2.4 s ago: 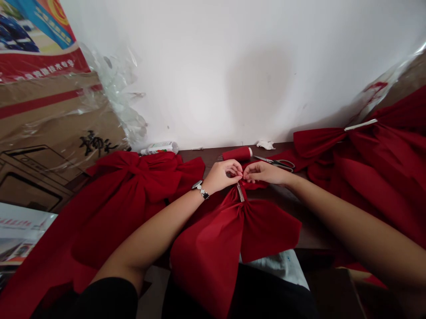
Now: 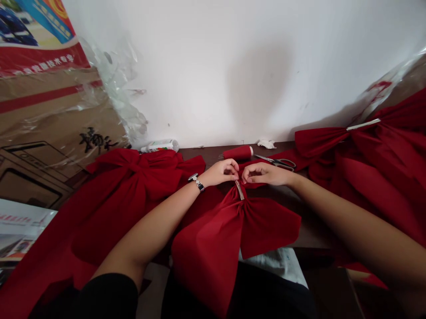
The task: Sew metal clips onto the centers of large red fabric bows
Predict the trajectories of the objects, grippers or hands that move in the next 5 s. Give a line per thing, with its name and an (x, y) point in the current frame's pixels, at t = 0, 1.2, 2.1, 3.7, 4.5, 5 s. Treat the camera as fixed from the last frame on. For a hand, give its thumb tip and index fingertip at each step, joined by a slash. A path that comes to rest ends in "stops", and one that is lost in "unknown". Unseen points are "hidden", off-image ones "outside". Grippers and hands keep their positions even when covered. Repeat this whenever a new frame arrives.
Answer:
black-handled scissors: (277, 162) (277, 162) (277, 162) (273, 161) (277, 173) (270, 179)
left hand: (239, 179)/(236, 172) (245, 174)/(239, 167) stops
right hand: (247, 181)/(247, 183) (245, 174)/(247, 175) (244, 176)/(243, 175) (279, 168)/(285, 167) (282, 181)/(288, 174) (274, 189)/(280, 180)

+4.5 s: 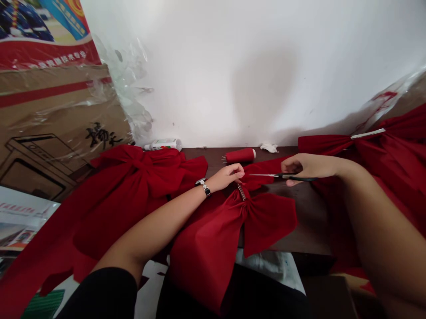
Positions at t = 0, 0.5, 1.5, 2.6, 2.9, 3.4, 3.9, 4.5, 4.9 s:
black-handled scissors: (280, 176) (272, 182) (269, 182) (263, 183) (263, 184) (261, 184) (273, 162) (279, 165) (283, 165)
left hand: (247, 174)/(241, 177) (247, 174)/(242, 177) (246, 173)/(241, 176) (245, 171)/(240, 176) (245, 171)/(241, 176) (244, 170)/(240, 175) (240, 165)/(234, 169) (222, 157)/(220, 161) (241, 171)/(235, 175)
right hand: (285, 185)/(291, 179) (276, 193)/(283, 184) (273, 192)/(278, 187) (263, 192)/(273, 189) (262, 192)/(272, 188) (259, 192)/(269, 188) (276, 173)/(282, 168) (286, 169)/(287, 165) (265, 179)/(257, 169)

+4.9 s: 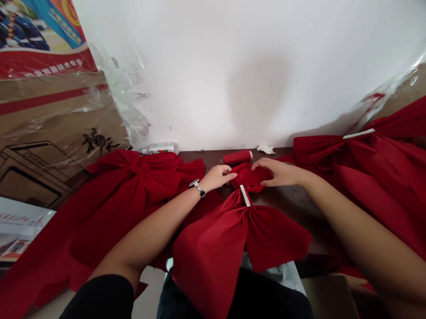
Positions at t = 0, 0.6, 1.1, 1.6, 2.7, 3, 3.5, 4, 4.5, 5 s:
large red fabric bow with metal clip: (240, 218) (256, 223) (249, 216) (255, 225) (247, 213) (250, 212) (254, 208) (257, 212) (228, 182) (222, 178)
black-handled scissors: (279, 167) (289, 169) stops
left hand: (238, 173)/(232, 178) (255, 197)/(258, 180) (258, 196)/(255, 182) (259, 195)/(250, 195) (229, 159)/(236, 157) (247, 181)/(242, 159) (244, 173)/(235, 159) (266, 198)/(267, 186) (230, 155)/(229, 156) (218, 149)/(220, 150)
right hand: (262, 180)/(254, 171) (256, 163)/(256, 170) (272, 159)/(261, 155) (264, 160)/(271, 167) (266, 153)/(268, 161) (261, 150)/(259, 163) (265, 151)/(265, 151) (272, 148)/(265, 143) (274, 142)/(266, 150) (257, 171)/(262, 173)

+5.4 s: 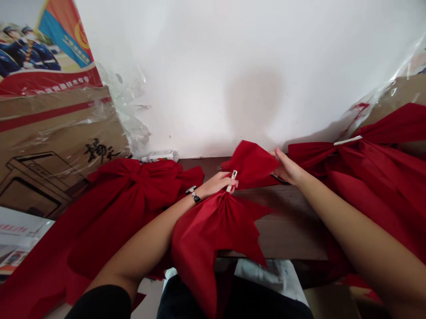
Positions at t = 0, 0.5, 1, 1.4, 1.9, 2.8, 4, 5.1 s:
large red fabric bow with metal clip: (224, 204) (230, 211) (231, 214) (231, 215) (224, 204) (227, 208) (227, 214) (227, 216)
left hand: (236, 182)/(235, 186) (247, 189)/(239, 197) (248, 198)/(245, 206) (250, 199)/(245, 209) (242, 184)/(238, 195) (245, 189)/(240, 198) (247, 199)/(243, 207) (247, 204)/(243, 210)
right hand: (272, 148)/(260, 159) (258, 164)/(261, 166) (261, 160)/(263, 164) (263, 159)/(264, 162) (269, 152)/(269, 155) (270, 161)/(269, 160) (268, 170)/(263, 166) (267, 178)/(260, 173)

